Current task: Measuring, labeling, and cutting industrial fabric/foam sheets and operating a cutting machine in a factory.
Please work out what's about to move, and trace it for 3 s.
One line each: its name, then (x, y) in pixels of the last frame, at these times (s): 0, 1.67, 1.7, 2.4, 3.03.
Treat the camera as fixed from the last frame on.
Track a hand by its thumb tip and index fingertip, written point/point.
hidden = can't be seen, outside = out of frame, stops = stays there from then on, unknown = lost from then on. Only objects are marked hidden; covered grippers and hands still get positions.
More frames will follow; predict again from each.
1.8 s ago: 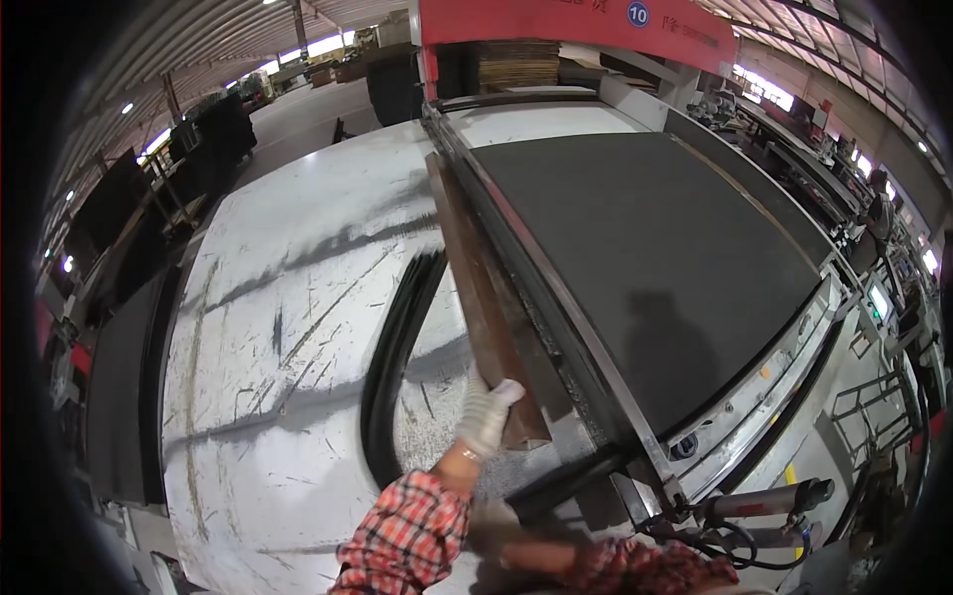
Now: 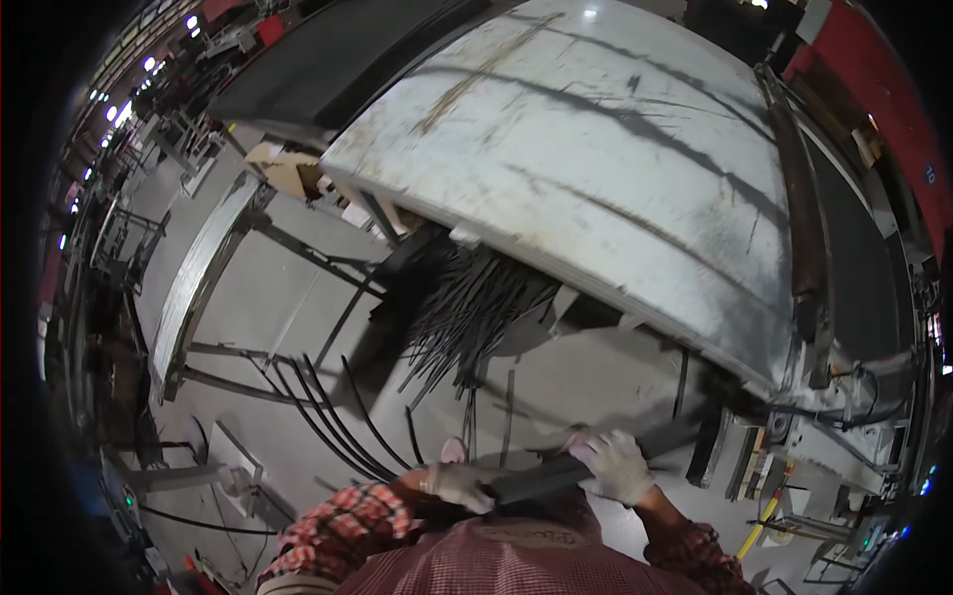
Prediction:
few thin gray foam offcuts: hidden (477, 425) (477, 425) (483, 427) (456, 484)
left hand: (495, 513)/(509, 489) (414, 512)/(400, 488) (413, 511)/(400, 486) (413, 499)/(403, 475) (412, 507)/(402, 483)
right hand: (582, 481)/(579, 452) (470, 442)/(497, 434) (468, 438)/(496, 432) (481, 430)/(487, 430) (459, 496)/(463, 501)

